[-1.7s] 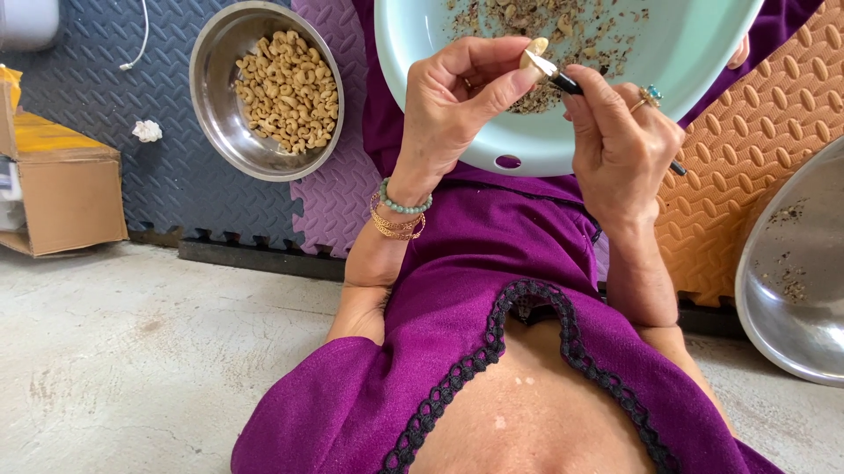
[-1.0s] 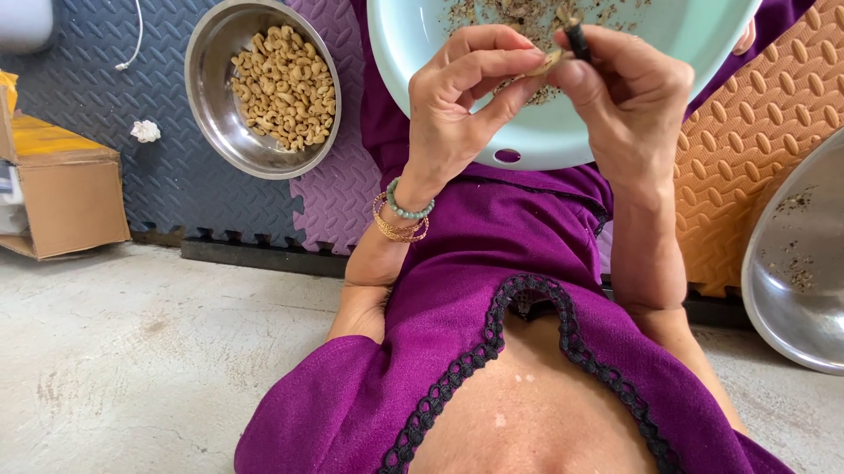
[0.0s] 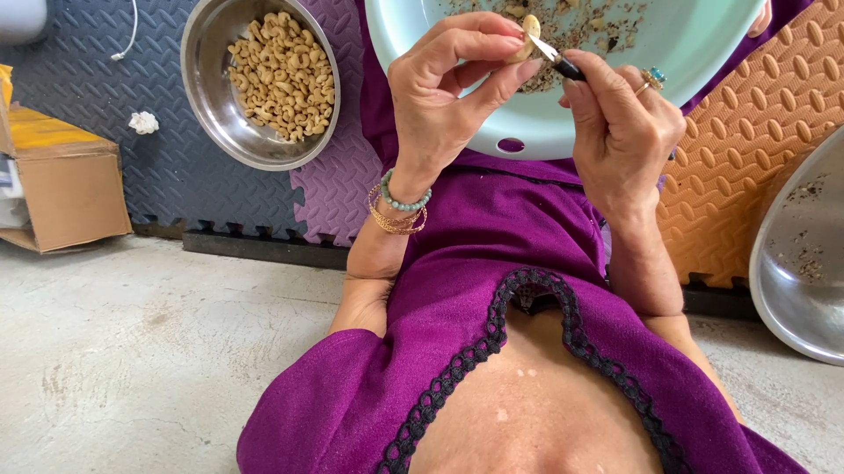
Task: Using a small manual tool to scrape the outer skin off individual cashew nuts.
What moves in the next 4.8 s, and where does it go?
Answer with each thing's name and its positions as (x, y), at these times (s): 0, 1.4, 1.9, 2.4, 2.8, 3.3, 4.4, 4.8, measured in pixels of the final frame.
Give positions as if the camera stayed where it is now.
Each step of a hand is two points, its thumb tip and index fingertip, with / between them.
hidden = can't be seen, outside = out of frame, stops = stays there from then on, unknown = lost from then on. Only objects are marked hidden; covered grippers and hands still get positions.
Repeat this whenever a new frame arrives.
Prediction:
small black-handled knife: (574, 71) (655, 30) (658, 29) (659, 16) (635, 32) (627, 36) (591, 50) (587, 54)
cashew nut: hidden hidden hidden (593, 26) (584, 46) (580, 33) (547, 10) (545, 10)
right hand: (571, 80)/(573, 51) (659, 26)/(638, 50) (662, 27)/(642, 45) (638, 30)/(626, 25) (595, 42)/(602, 32) (586, 42)/(599, 23) (588, 54)/(575, 50) (587, 59)/(579, 45)

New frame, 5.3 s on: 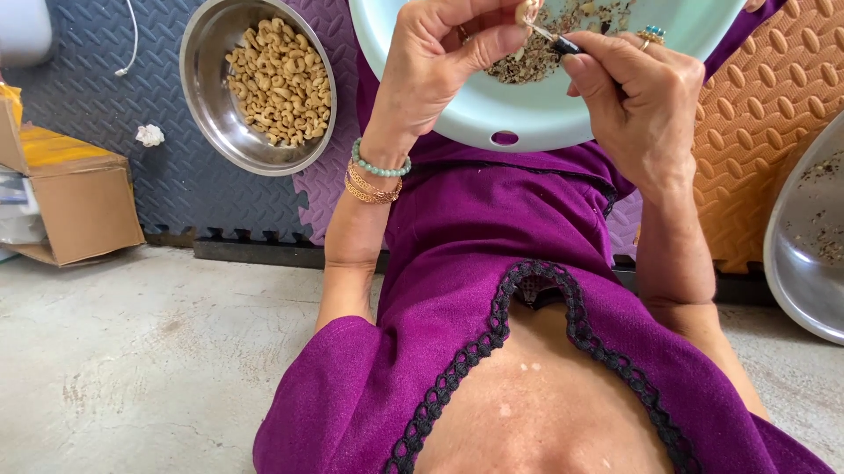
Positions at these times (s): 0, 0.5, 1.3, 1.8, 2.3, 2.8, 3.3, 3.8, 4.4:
small black-handled knife: (570, 49) (566, 55) (565, 47) (563, 42) (557, 42) (584, 30) (591, 31) (572, 26) (570, 24)
right hand: (568, 55)/(562, 41) (560, 58)/(563, 40) (564, 52)/(561, 39) (559, 47)/(568, 28) (563, 46)/(545, 50) (522, 20)/(557, 36) (555, 11)/(581, 54) (530, 22)/(547, 29) (546, 17)/(545, 2)

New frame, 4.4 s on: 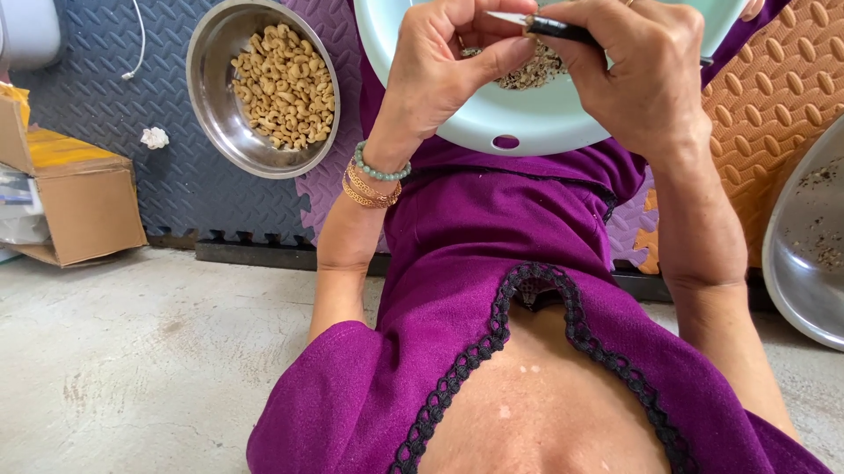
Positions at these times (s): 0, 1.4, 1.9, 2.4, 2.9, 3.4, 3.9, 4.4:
small black-handled knife: (570, 32) (585, 29) (587, 33) (582, 14) (609, 4) (588, 27) (590, 36) (609, 7)
cashew nut: (531, 32) (536, 12) (529, 12) (524, 16) (512, 2) (516, 12) (519, 14) (519, 4)
left hand: (535, 44)/(534, 14) (526, 36)/outside (518, 37)/(523, 1) (523, 37)/outside (508, 19)/outside (518, 23)/outside (517, 22)/(512, 1) (517, 15)/outside
right hand: (547, 24)/(546, 10) (542, 20)/outside (532, 24)/(536, 5) (527, 13)/outside (543, 2)/outside (528, 19)/(534, 20) (536, 15)/(524, 27) outside/(523, 22)

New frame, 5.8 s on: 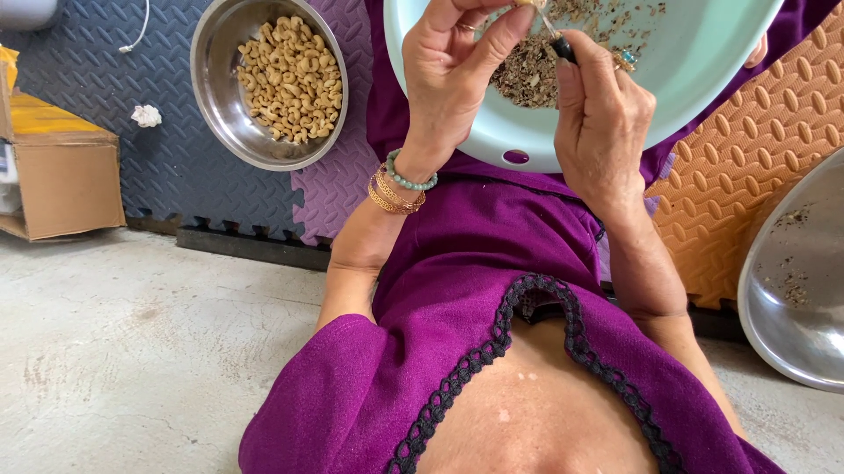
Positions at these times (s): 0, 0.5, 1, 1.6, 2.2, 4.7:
small black-handled knife: (564, 50) (565, 47) (602, 15) (575, 72) (618, 39) (660, 59)
cashew nut: (531, 4) (538, 15) (545, 26) (542, 18) (551, 30) hidden
left hand: (527, 22)/outside (528, 22)/outside (539, 49)/(520, 20) (533, 43)/(520, 8) (538, 49)/(544, 16) outside
right hand: (565, 64)/(567, 35) (566, 57)/(569, 29) (604, 28)/(583, 13) (575, 83)/(574, 50) (619, 52)/(608, 27) (635, 46)/(621, 29)

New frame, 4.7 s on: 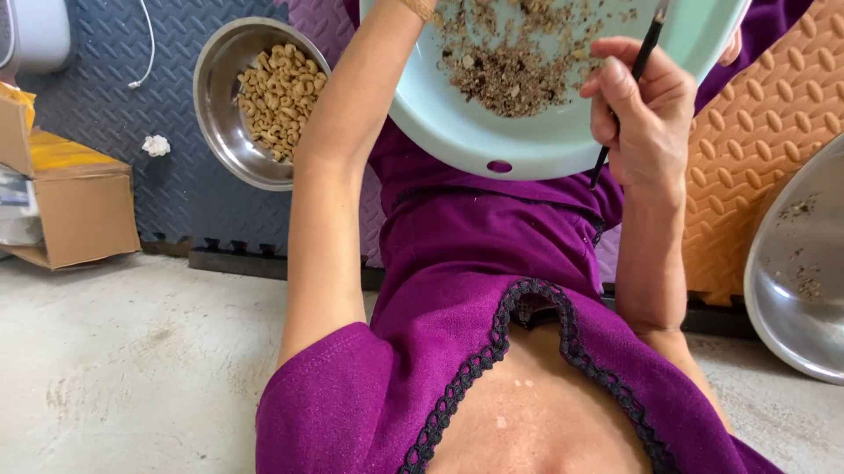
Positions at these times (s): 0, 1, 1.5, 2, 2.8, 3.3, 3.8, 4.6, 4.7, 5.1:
small black-handled knife: (634, 72) (639, 29) (610, 59) (595, 70) (405, 168) (547, 69) (577, 86) (587, 74) (579, 70) (578, 70)
cashew nut: hidden (581, 38) (554, 21) (559, 33) (319, 186) (483, 39) (536, 56) (524, 38) stops
left hand: (438, 0)/outside (570, 48)/(595, 13) (537, 50)/outside (546, 63)/(564, 5) (321, 195)/(311, 170) (475, 66)/(479, 15) (525, 84)/(540, 31) (511, 68)/(524, 22) stops
right hand: (608, 62)/(595, 46) (591, 11)/(611, 33) (606, 66)/(594, 48) (591, 78)/(589, 53) (360, 181)/(360, 159) (545, 76)/(537, 58) (573, 94)/(573, 78) (582, 88)/(584, 58) stops

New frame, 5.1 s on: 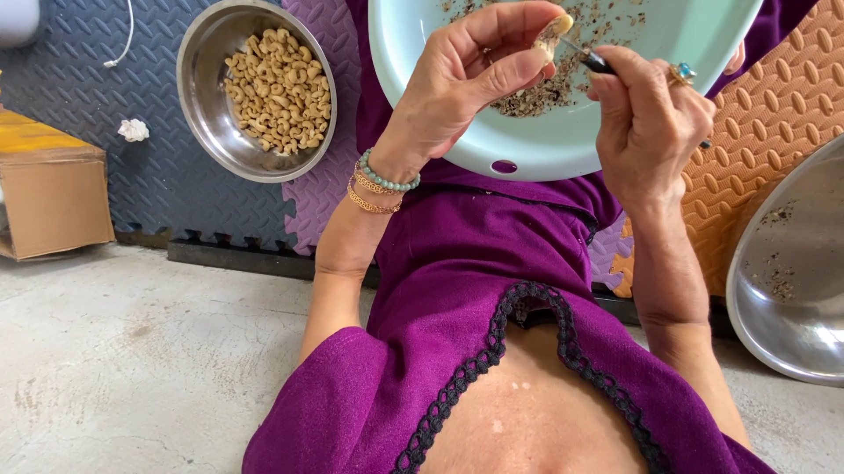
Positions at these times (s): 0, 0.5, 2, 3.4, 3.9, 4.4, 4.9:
small black-handled knife: (599, 65) (600, 62) (581, 72) (586, 73) stops
cashew nut: (553, 34) (553, 34) (548, 41) (553, 47) (548, 47) stops
left hand: (540, 60)/(556, 16) (539, 58)/(556, 13) (539, 68)/(550, 31) (545, 70)/(544, 47) stops
right hand: (602, 81)/(604, 51) (600, 75)/(605, 48) (576, 77)/(592, 50) (589, 75)/(575, 76) (591, 80)/(588, 65) (588, 78)/(598, 57) (584, 80)/(596, 58)

